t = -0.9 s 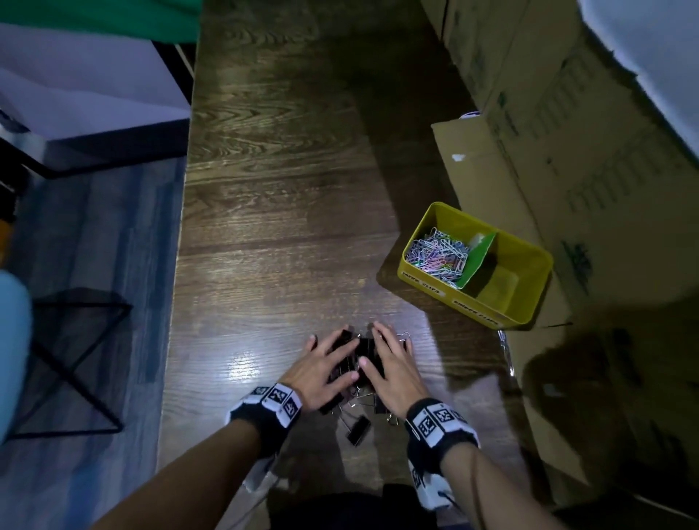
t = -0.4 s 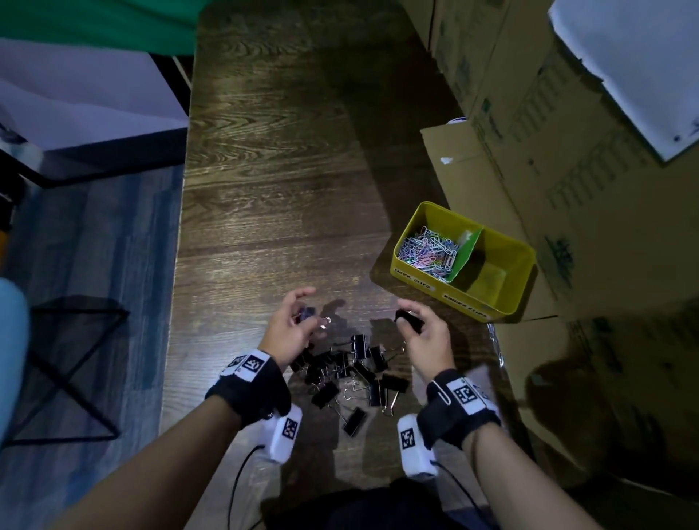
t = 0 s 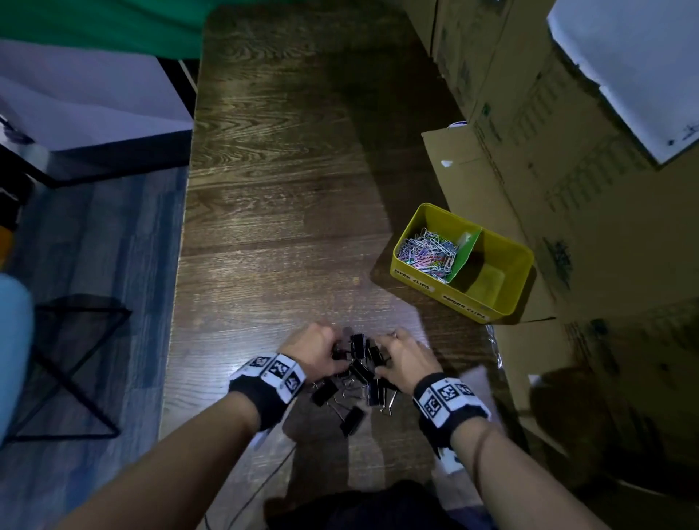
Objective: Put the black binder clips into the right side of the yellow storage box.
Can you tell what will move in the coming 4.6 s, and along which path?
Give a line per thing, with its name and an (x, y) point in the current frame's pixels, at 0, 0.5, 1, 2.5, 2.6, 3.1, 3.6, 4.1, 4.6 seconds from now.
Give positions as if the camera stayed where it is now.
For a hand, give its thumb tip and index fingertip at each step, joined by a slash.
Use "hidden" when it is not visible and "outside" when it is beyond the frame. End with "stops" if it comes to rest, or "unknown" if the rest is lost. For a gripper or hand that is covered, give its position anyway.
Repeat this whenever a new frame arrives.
yellow storage box: (462, 263) (462, 263) (462, 263) (342, 280) stops
bunch of black binder clips: (379, 354) (375, 357) (497, 277) (367, 294) stops
bunch of black binder clips: (319, 335) (334, 359) (345, 290) (305, 365) (297, 366) (299, 371) (270, 355) (275, 339) hidden
bunch of black binder clips: hidden hidden hidden hidden hidden (352, 335) (379, 342) (331, 360) (320, 357)
left hand: (348, 362)/(345, 347) (343, 371)/(343, 338) (340, 275)/(366, 279) (319, 380)/(311, 347) (307, 370)/(303, 347) (308, 377)/(308, 351) (288, 366)/(283, 342) (291, 353)/(291, 326) (282, 348)/(296, 334)
right hand: (375, 368)/(373, 334) (368, 363)/(381, 360) (493, 264)/(506, 252) (393, 272)/(400, 253) (410, 284)/(404, 283) (338, 346)/(359, 333) (376, 343)/(365, 334) (313, 340)/(328, 344) (297, 342)/(305, 345)

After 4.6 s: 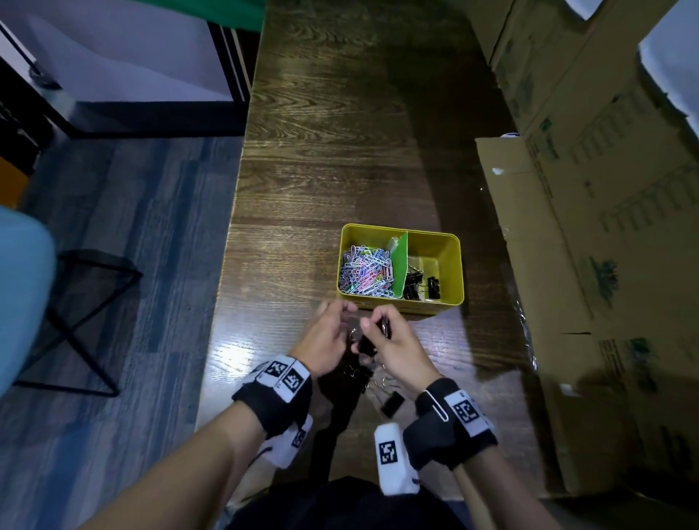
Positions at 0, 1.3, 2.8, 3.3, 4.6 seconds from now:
bunch of black binder clips: (371, 339) (461, 295) (424, 267) (424, 267) hidden
bunch of black binder clips: hidden hidden (362, 373) (400, 357) (440, 259)
black binder clip: hidden hidden (418, 379) (423, 375) (477, 260)
left hand: (340, 324)/(355, 313) (364, 314)/(361, 308) (381, 386)/(370, 374) (409, 371)/(403, 350) (448, 245)/(454, 241)
right hand: (363, 320)/(371, 324) (462, 277)/(459, 270) (413, 388)/(411, 363) (442, 369)/(440, 373) (474, 246)/(467, 258)

